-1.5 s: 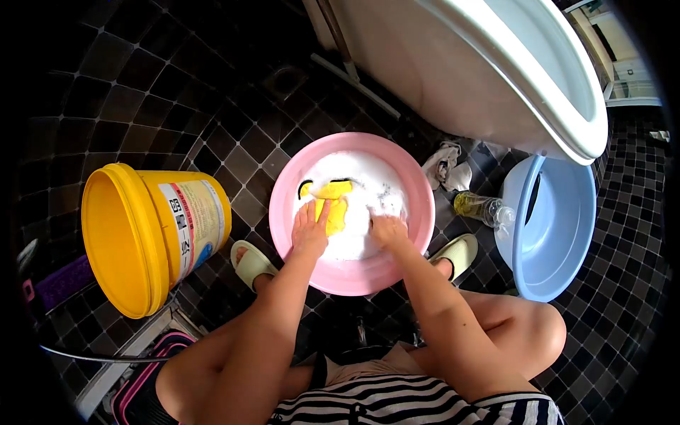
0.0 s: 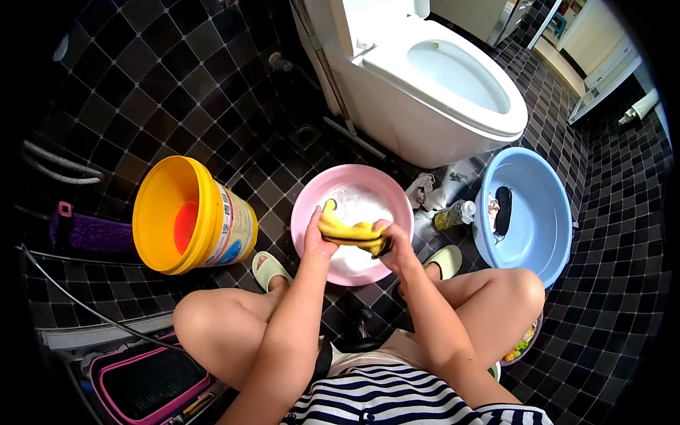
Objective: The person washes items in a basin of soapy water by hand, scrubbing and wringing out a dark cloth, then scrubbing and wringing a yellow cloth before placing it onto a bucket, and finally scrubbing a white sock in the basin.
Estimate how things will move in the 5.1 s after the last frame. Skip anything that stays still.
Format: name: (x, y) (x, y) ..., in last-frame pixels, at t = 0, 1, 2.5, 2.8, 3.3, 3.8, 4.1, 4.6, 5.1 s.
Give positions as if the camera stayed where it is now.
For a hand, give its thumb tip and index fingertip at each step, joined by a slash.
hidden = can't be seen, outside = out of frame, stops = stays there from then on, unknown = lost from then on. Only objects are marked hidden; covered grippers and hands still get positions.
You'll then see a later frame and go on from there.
yellow cloth with black trim: (351, 232) (334, 224) (332, 224) (310, 227) (327, 220) (345, 238) (340, 218) (335, 222) (334, 222)
left hand: (316, 204)/(330, 204) (325, 219)/(333, 219) (317, 208)/(324, 205) (298, 204)/(303, 204) (321, 205)/(326, 222) (340, 213)/(346, 216) (309, 210)/(300, 208) (316, 231)/(309, 232) (321, 232)/(316, 235)
right hand: (381, 229)/(373, 229) (321, 242)/(326, 241) (343, 230)/(331, 214) (322, 241)/(314, 222) (306, 244)/(316, 247) (355, 206)/(353, 215) (375, 211)/(374, 214) (359, 249)/(356, 234) (356, 259)/(357, 247)

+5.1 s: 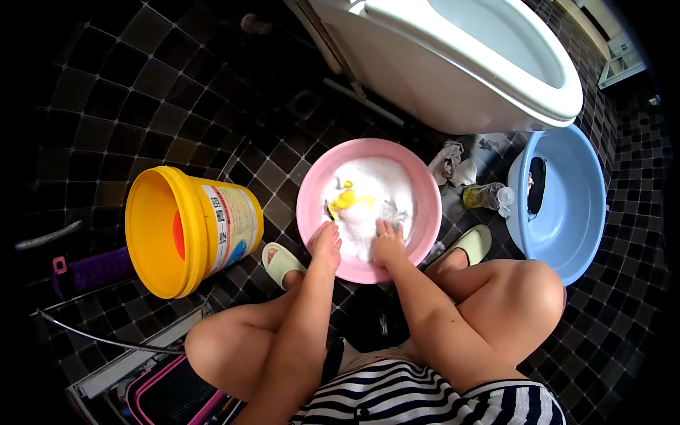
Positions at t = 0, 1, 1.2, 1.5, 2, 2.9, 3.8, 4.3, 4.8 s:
yellow cloth with black trim: (347, 202) (353, 228) (336, 227) (329, 229) (371, 224) (364, 230) (347, 220) (355, 213) (331, 246)
left hand: (333, 223)/(328, 222) (328, 202)/(342, 201) (313, 197)/(328, 202) (320, 198)/(339, 208) (360, 200)/(370, 202) (352, 202)/(363, 206) (332, 199)/(305, 174) (302, 201)/(303, 169) (274, 195)/(296, 195)
right hand: (375, 243)/(376, 229) (367, 224)/(363, 217) (344, 244)/(344, 220) (314, 267)/(321, 260) (380, 199)/(381, 204) (367, 199)/(370, 209) (362, 213)/(364, 207) (394, 213)/(375, 178) (347, 266)/(350, 246)

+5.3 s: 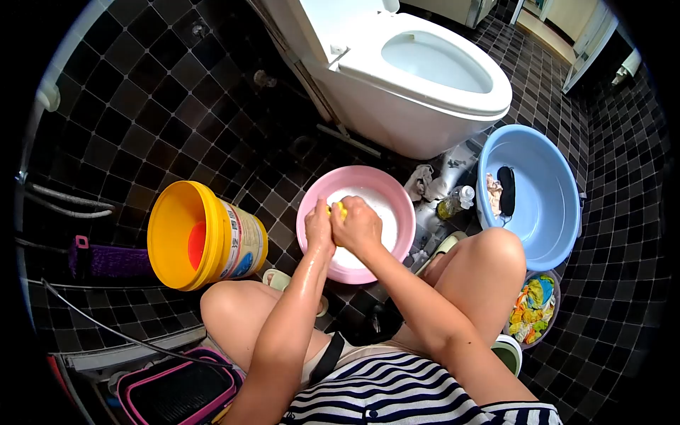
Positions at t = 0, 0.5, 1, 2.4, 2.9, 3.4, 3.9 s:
yellow cloth with black trim: (337, 212) (320, 223) (334, 217) (350, 203) (348, 214) (349, 209) (346, 227)
left hand: (319, 196)/(330, 200) (313, 197)/(326, 205) (297, 190)/(316, 196) (331, 197)/(333, 185) (321, 196)/(329, 201) (317, 194)/(331, 194) (333, 207)/(346, 209)
right hand: (335, 207)/(344, 212) (314, 226)/(322, 227) (346, 199)/(351, 202) (369, 183)/(367, 194) (355, 184)/(355, 197) (359, 183)/(364, 192) (341, 205)/(344, 193)

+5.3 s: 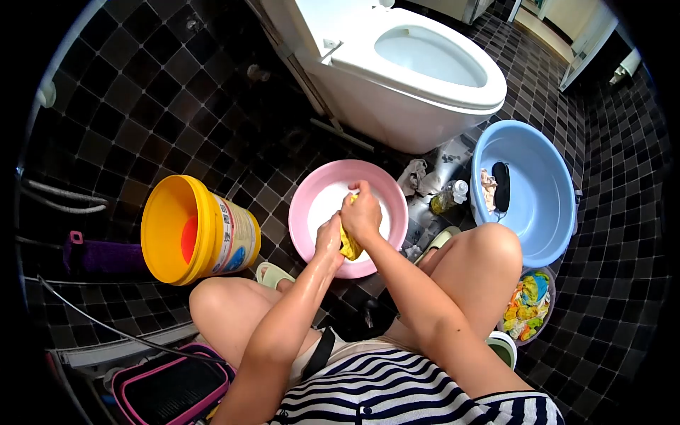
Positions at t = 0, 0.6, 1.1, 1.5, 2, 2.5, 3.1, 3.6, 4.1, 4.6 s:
yellow cloth with black trim: (348, 236) (334, 218) (331, 215) (333, 210) (341, 232) (332, 215) (334, 215) (330, 214) (307, 215) (341, 234)
left hand: (339, 210)/(348, 210) (292, 189)/(311, 191) (294, 192)/(302, 192) (321, 207)/(335, 206) (327, 206)/(339, 211) (314, 205)/(328, 207) (289, 186)/(307, 191) (306, 192)/(336, 197) (281, 192)/(296, 198) (332, 209)/(339, 212)
right hand: (349, 195)/(354, 189) (354, 196)/(358, 198) (341, 200)/(347, 200) (325, 198)/(331, 197) (341, 197)/(346, 194) (324, 209)/(330, 204) (363, 191)/(360, 193) (335, 193)/(331, 194) (317, 216)/(318, 205) (344, 196)/(347, 208)

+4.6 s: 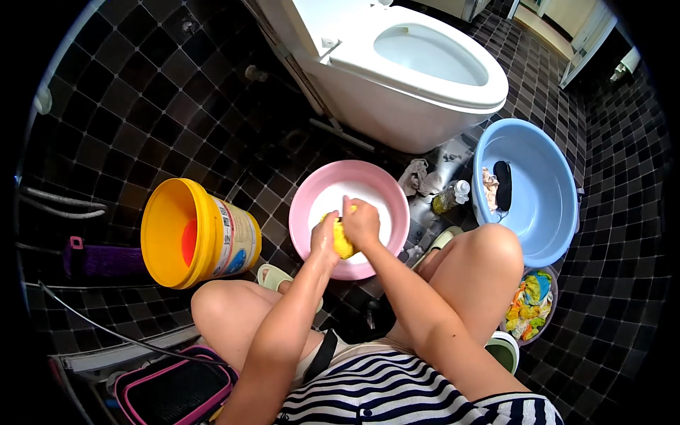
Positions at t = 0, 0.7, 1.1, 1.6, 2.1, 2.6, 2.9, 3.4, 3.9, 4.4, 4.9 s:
yellow cloth with black trim: (342, 236) (340, 225) (340, 226) (335, 220) (331, 226) (319, 223) (343, 226) (338, 223) (311, 225) (325, 223) (345, 221)
left hand: (333, 211)/(340, 213) (312, 216)/(303, 208) (333, 237)/(326, 226) (337, 244)/(330, 226) (320, 221)/(322, 224) (309, 214)/(323, 213) (329, 207)/(339, 210) (321, 221)/(319, 229) (308, 205)/(320, 205) (322, 208)/(333, 212) (317, 217)/(324, 219)
right hand: (345, 198)/(348, 209) (369, 210)/(369, 220) (359, 246)/(356, 232) (355, 247)/(350, 233) (332, 223)/(330, 219) (300, 230)/(305, 230) (344, 201)/(347, 205) (360, 238)/(357, 226) (295, 249)/(297, 244) (319, 224)/(325, 224) (360, 221)/(367, 215)

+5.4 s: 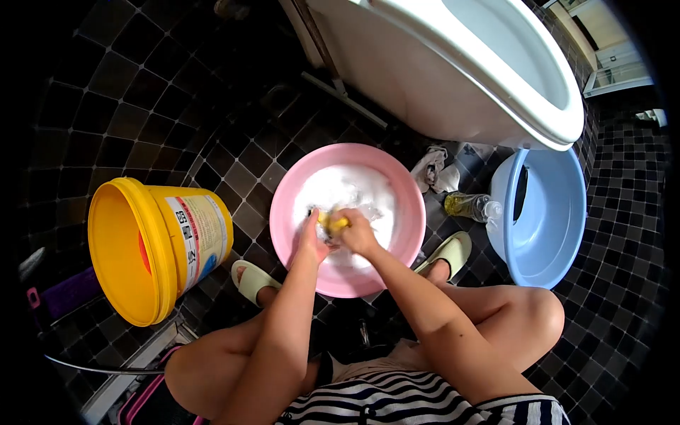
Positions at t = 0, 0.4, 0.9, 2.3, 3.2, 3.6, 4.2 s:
yellow cloth with black trim: (334, 223) (312, 239) (333, 242) (320, 249) (324, 229) (333, 227) (368, 275)
left hand: (315, 209)/(326, 218) (315, 207)/(327, 218) (326, 212)/(342, 212) (312, 220)/(331, 231) (306, 221)/(310, 218) (327, 211)/(345, 220) (375, 283)/(374, 256)
right hand: (342, 229)/(337, 219) (295, 278)/(300, 274) (331, 213)/(335, 221) (301, 283)/(310, 281) (347, 251)/(342, 237) (345, 258)/(335, 246) (369, 239)/(376, 217)

